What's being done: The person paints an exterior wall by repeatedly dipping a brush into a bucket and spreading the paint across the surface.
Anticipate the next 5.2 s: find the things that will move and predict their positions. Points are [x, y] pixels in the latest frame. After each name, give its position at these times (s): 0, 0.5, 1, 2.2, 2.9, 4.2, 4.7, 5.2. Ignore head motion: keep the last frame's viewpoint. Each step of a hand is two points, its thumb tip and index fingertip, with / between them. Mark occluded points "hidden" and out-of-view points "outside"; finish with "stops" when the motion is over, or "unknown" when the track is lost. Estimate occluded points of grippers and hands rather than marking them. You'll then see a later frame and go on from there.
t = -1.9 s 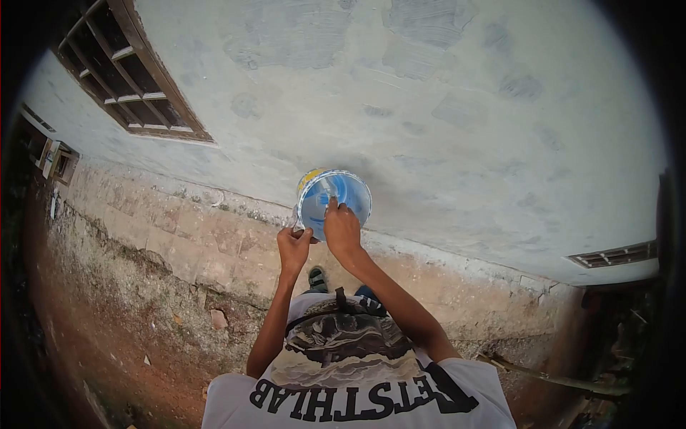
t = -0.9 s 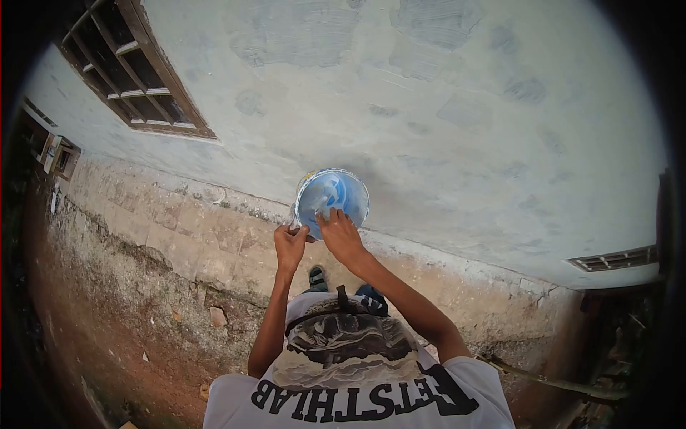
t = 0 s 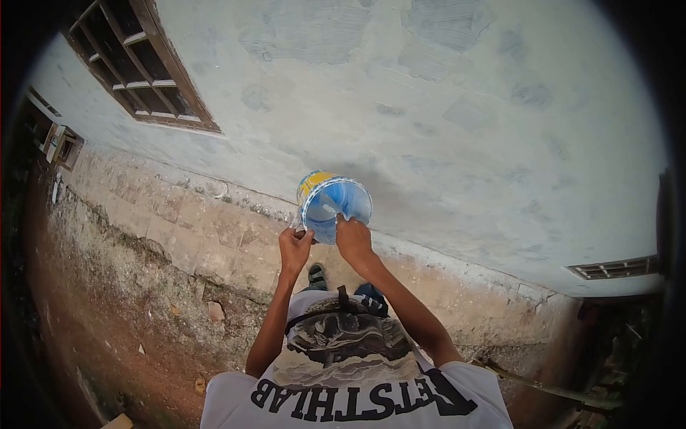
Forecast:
blue paint bucket: [334, 207] [334, 214] [317, 207] [305, 213] [301, 220] [292, 216] [299, 218] [302, 225]
paint-covered brush: [333, 211] [321, 226] [314, 215] [319, 227] [318, 229] [316, 224] [320, 221] [325, 224]
left hand: [311, 230]/[310, 231] [309, 237]/[308, 236] [296, 234]/[298, 235] [290, 238]/[289, 238] [286, 242]/[287, 245] [278, 240]/[279, 242] [289, 242]/[288, 242] [293, 251]/[294, 252]
right hand: [342, 228]/[342, 216] [329, 231]/[330, 229] [341, 225]/[334, 219] [338, 254]/[345, 246] [337, 254]/[339, 248] [335, 250]/[337, 241] [345, 239]/[345, 233] [353, 244]/[352, 235]

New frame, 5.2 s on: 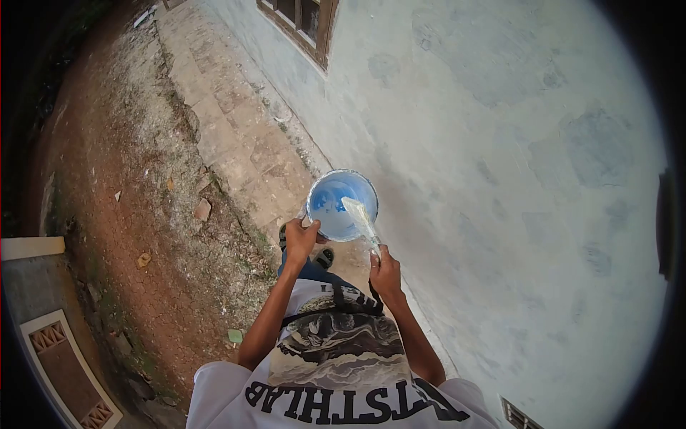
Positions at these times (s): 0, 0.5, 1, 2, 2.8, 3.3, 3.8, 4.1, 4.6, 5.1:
blue paint bucket: [342, 205] [325, 186] [286, 145] [276, 114] [245, 97] [227, 83] [210, 79] stops
paint-covered brush: [362, 221] [335, 203] [296, 163] [283, 105] [248, 88] [219, 73] [220, 84] [222, 83] [223, 85] [220, 76]
left hand: [318, 221]/[317, 223] [299, 200]/[299, 202] [261, 158]/[261, 161] [250, 128]/[250, 130] [222, 114]/[222, 118] [208, 95]/[210, 99] [192, 91]/[196, 94] stops
right hand: [373, 255]/[377, 247] [351, 236]/[355, 226] [303, 192]/[307, 192] [283, 119]/[291, 115] [252, 100]/[256, 92] [224, 80]/[231, 79] [225, 97]/[230, 93] [227, 96]/[232, 93] [230, 94]/[230, 104] [223, 89]/[228, 92]

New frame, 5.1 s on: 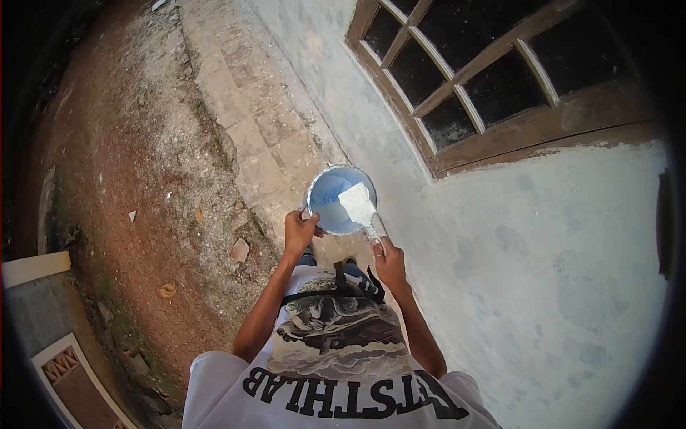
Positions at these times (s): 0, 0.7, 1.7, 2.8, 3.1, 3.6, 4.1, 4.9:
blue paint bucket: [342, 199] [343, 204] [350, 205] [356, 206] [371, 210] [392, 212] [385, 195] [359, 170]
paint-covered brush: [361, 211] [358, 219] [363, 217] [371, 216] [394, 221] [451, 232] [457, 205] [468, 206]
left hand: [317, 214]/[315, 214] [319, 216]/[316, 216] [325, 217]/[322, 215] [330, 215]/[328, 218] [347, 217]/[345, 218] [371, 217]/[367, 216] [361, 197]/[360, 198] [335, 170]/[332, 169]
right hand: [374, 244]/[376, 244] [373, 251]/[377, 247] [378, 252]/[382, 242] [383, 243]/[376, 252] [405, 250]/[394, 255] [448, 250]/[439, 250] [459, 213]/[457, 211] [467, 220]/[464, 217]

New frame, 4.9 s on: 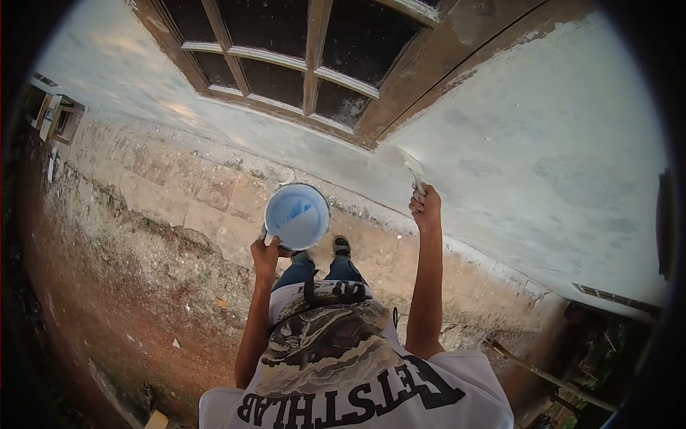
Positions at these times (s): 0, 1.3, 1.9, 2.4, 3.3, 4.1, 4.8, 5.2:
blue paint bucket: [297, 217] [367, 219] [398, 224] [371, 226] [324, 213] [346, 209] [352, 213] [358, 213]
paint-covered brush: [414, 172] [395, 228] [386, 225] [427, 219] [428, 178] [346, 217] [344, 214] [380, 216]
left hand: [278, 237]/[276, 233] [344, 233]/[341, 231] [376, 237]/[373, 233] [351, 242]/[349, 240] [302, 231]/[300, 230] [319, 220]/[318, 206] [321, 220]/[322, 199] [328, 218]/[330, 202]
right hand: [422, 184]/[417, 186] [415, 247]/[411, 254] [398, 238]/[398, 242] [443, 242]/[434, 248] [436, 184]/[429, 185] [356, 235]/[360, 239] [358, 237]/[351, 241] [389, 250]/[377, 251]

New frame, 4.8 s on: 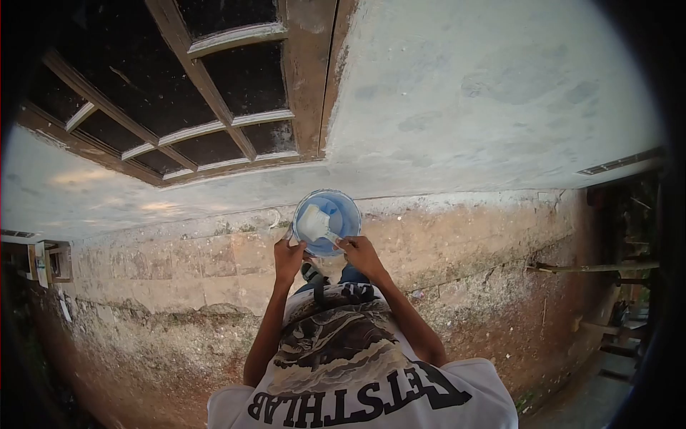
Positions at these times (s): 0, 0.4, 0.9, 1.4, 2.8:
blue paint bucket: [327, 223] [333, 220] [332, 217] [337, 219] [365, 205]
paint-covered brush: [319, 227] [348, 214] [402, 186] [408, 158] [376, 206]
left hand: [304, 243]/[297, 224] [308, 238]/[305, 224] [313, 237]/[307, 223] [323, 239]/[314, 229] [349, 228]/[345, 225]
right hand: [340, 242]/[338, 248] [371, 239]/[361, 245] [410, 201]/[402, 205] [418, 172]/[409, 175] [390, 223]/[396, 219]

